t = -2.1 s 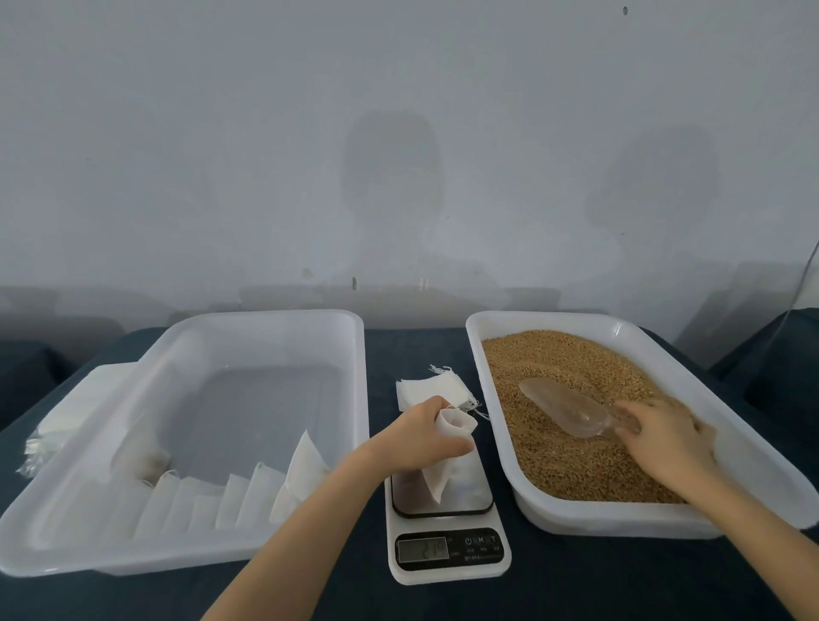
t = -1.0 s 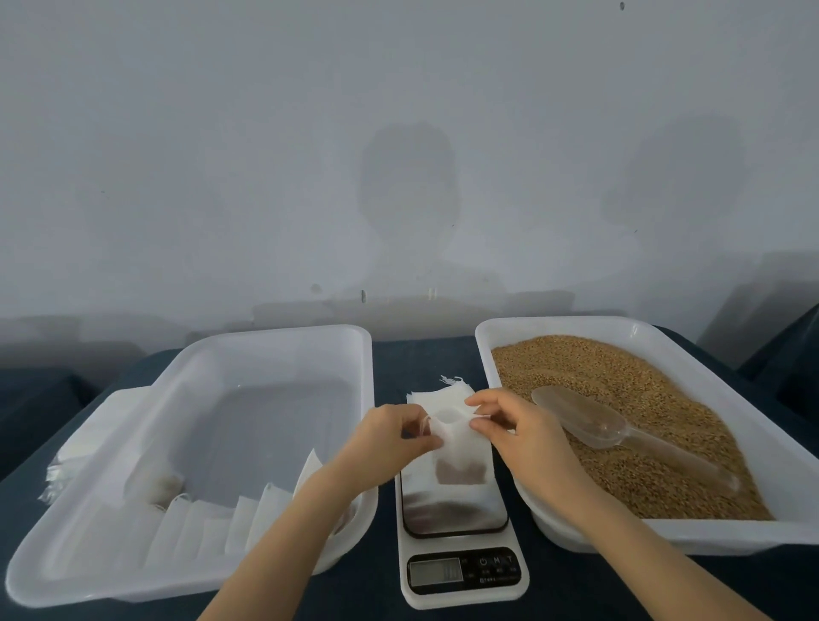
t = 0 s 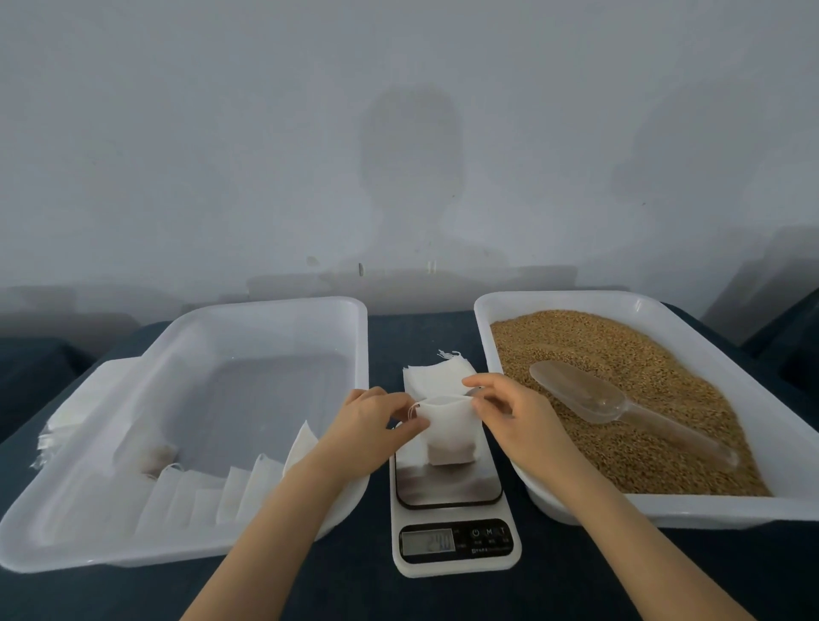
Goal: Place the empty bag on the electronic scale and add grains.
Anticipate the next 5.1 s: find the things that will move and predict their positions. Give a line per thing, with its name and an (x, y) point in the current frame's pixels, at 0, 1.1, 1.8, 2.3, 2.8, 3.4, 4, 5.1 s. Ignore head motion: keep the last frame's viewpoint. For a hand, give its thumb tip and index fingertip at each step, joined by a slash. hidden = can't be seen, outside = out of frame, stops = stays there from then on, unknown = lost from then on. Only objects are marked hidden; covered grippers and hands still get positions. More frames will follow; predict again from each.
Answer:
small white drawstring bag: (449, 430) (449, 430) (448, 434) (270, 355) (151, 446) (144, 449) stops
small white drawstring bag: hidden hidden hidden hidden hidden hidden (456, 377) (439, 419)
left hand: (426, 414)/(416, 421) (422, 412)/(418, 416) (453, 434)/(446, 411) (245, 351)/(245, 373) (126, 445)/(129, 450) (378, 339)/(375, 341) (428, 397)/(418, 379) (415, 395)/(413, 386)
right hand: (475, 399)/(459, 382) (478, 399)/(460, 383) (466, 403)/(453, 388) (486, 387)/(470, 371) (495, 386)/(477, 371) (514, 381)/(497, 368) (520, 382)/(502, 371) (464, 405)/(468, 426)

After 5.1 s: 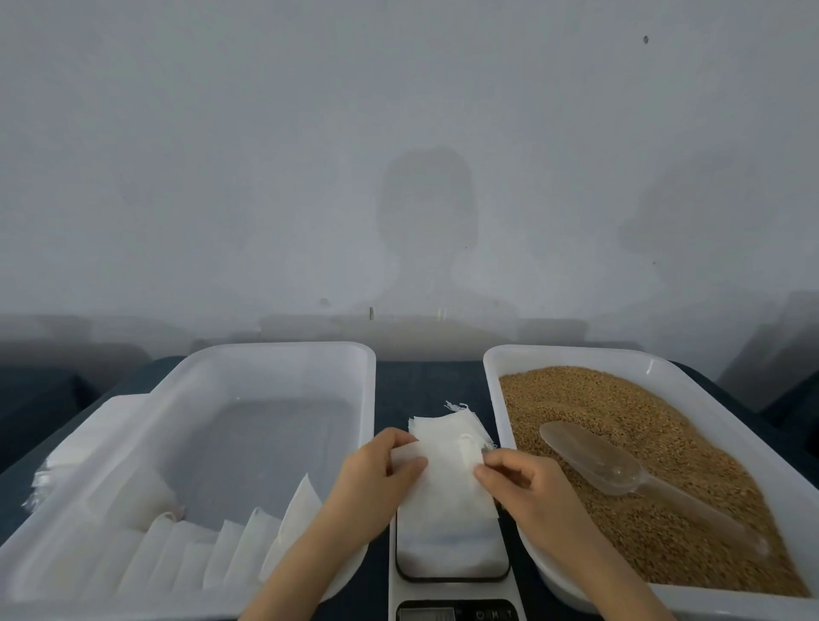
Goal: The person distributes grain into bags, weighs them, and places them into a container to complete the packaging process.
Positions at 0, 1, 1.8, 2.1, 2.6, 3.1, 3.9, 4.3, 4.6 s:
clear plastic scoop: (628, 475) (628, 475) (628, 475) (628, 475) (622, 472) (627, 469) (608, 464) (637, 470) (643, 470)
small white drawstring bag: (444, 483) (455, 492) (467, 486) (470, 478) (453, 505) stops
left hand: (420, 453)/(419, 445) (453, 484)/(446, 512) (488, 500)/(482, 471) (489, 497)/(488, 438) (478, 520)/(475, 465) (477, 528)/(478, 468) (481, 525)/(478, 464) stops
right hand: (471, 469)/(475, 493) (446, 497)/(460, 500) (463, 477)/(467, 474) (473, 459)/(508, 498) (628, 471)/(631, 436) (653, 479)/(655, 469) (639, 489)/(624, 467) (675, 502)/(659, 469) (686, 507)/(665, 470)

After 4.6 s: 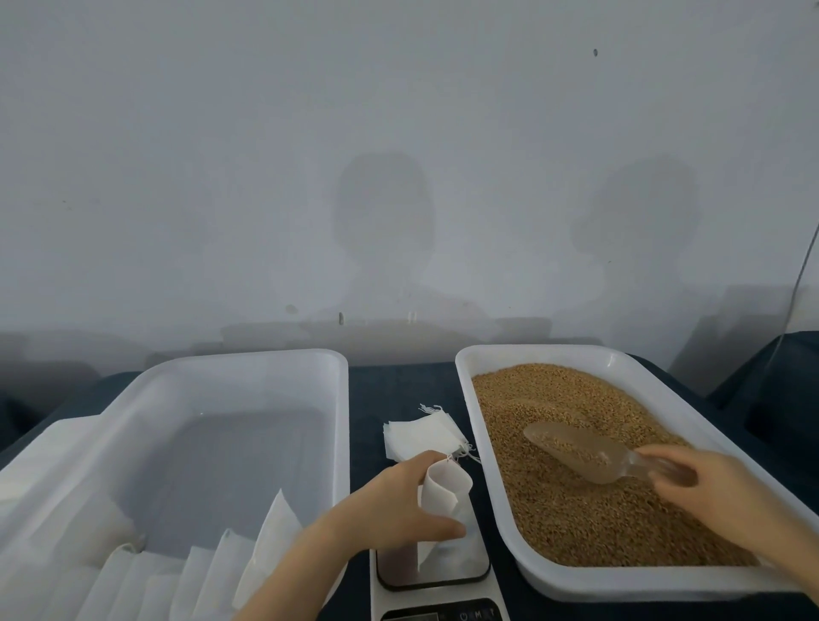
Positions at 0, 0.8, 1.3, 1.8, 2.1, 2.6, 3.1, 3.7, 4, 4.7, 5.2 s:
clear plastic scoop: (610, 460) (537, 439) (529, 438) (528, 437) (528, 438) (527, 439) (522, 438) (519, 437) (519, 439) (515, 439) (507, 438)
right hand: (650, 491)/(630, 458) (578, 434)/(548, 422) (568, 432)/(536, 418) (565, 429)/(536, 416) (565, 429)/(535, 414) (563, 428)/(533, 415) (557, 424)/(528, 412) (554, 419)/(524, 407) (554, 421)/(525, 405) (552, 418)/(522, 407) (538, 414)/(510, 409)

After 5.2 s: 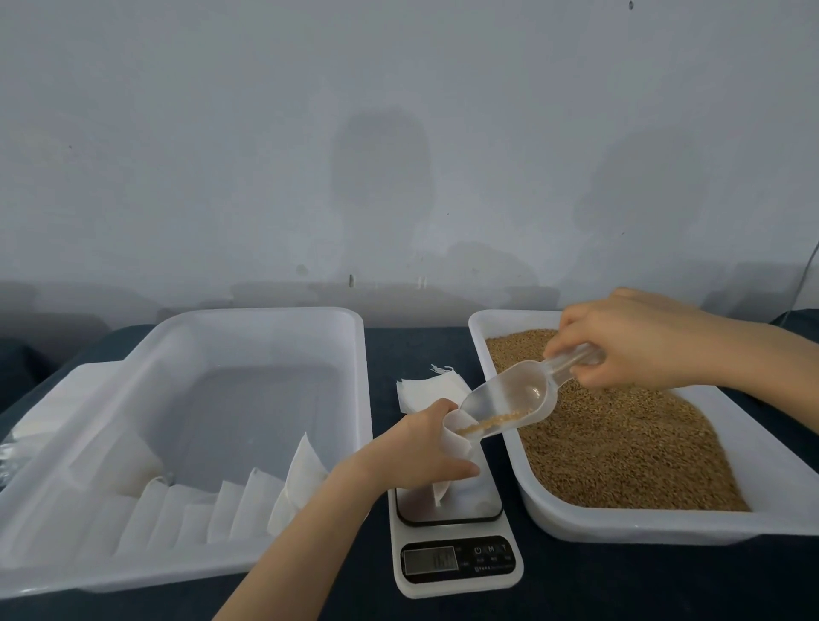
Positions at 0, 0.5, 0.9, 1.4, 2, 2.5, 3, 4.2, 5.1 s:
clear plastic scoop: (537, 383) (526, 383) (566, 343) (667, 379) (672, 397) (612, 448) (616, 448) (590, 391) (529, 378)
small white drawstring bag: (452, 456) (456, 454) (477, 482) (492, 483) (483, 457) (456, 448) (470, 457) (439, 436) (439, 442)
left hand: (479, 465)/(464, 410) (478, 466)/(463, 413) (460, 458)/(460, 434) (515, 529)/(498, 425) (495, 472)/(492, 411) (466, 457)/(471, 401) (463, 442)/(473, 428) (435, 408)/(432, 396) (437, 408)/(442, 413)
right hand: (562, 366)/(533, 361) (579, 365)/(542, 356) (619, 351)/(588, 326) (710, 411)/(684, 369) (712, 431)/(685, 392) (641, 452)/(609, 426) (650, 458)/(626, 433) (624, 402)/(598, 373) (566, 367)/(537, 363)

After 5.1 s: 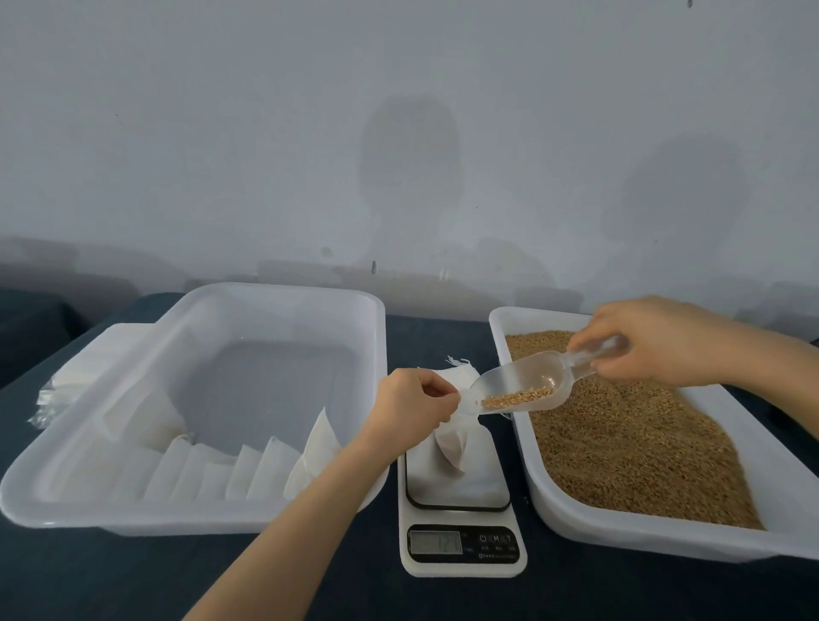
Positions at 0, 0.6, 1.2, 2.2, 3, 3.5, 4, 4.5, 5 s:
clear plastic scoop: (553, 374) (533, 365) (609, 395) (600, 415) stops
small white drawstring bag: (453, 430) (453, 430) (452, 432) (449, 427) (455, 435) (455, 432) (455, 432) (455, 435) (427, 388)
left hand: (453, 397)/(459, 402) (446, 397)/(452, 399) (442, 396)/(447, 398) (447, 387)/(444, 386) (438, 416)/(437, 409) (439, 416)/(436, 408) (441, 418)/(436, 408) (440, 413)/(433, 413) (415, 377)/(397, 383)
right hand: (589, 367)/(560, 360) (551, 350)/(545, 353) (629, 419)/(625, 405) (465, 417)/(464, 413) (480, 418)/(472, 392) (484, 417)/(472, 392) (486, 417)/(474, 393) (479, 414)/(475, 410) (504, 397)/(493, 389)

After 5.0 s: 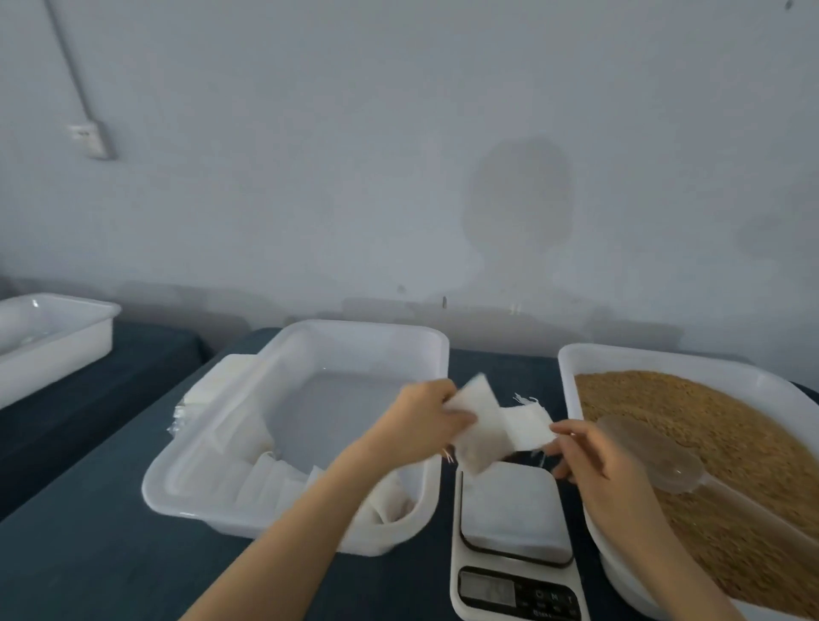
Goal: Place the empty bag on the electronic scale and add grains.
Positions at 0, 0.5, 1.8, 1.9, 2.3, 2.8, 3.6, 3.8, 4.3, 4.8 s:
small white drawstring bag: (479, 426) (276, 435) (283, 452) stops
small white drawstring bag: hidden hidden (532, 426) (530, 425) (510, 386) (521, 475) (528, 427) (531, 435) stops
left hand: (467, 414)/(448, 419) (267, 436)/(261, 436) (492, 429)/(488, 417) (496, 433)/(487, 421) (497, 385)/(499, 393) (514, 443)/(516, 443) (520, 434)/(520, 441) (515, 437)/(516, 454) (508, 448)/(505, 440) (522, 470)/(524, 417)
right hand: (561, 441)/(548, 432) (562, 448)/(549, 433) (596, 445)/(578, 434) (599, 446)/(580, 435) (597, 437)/(585, 422) (545, 435)/(533, 430) (503, 446)/(533, 462) (503, 453)/(529, 466) (532, 446)/(543, 450) (528, 448)/(539, 461)

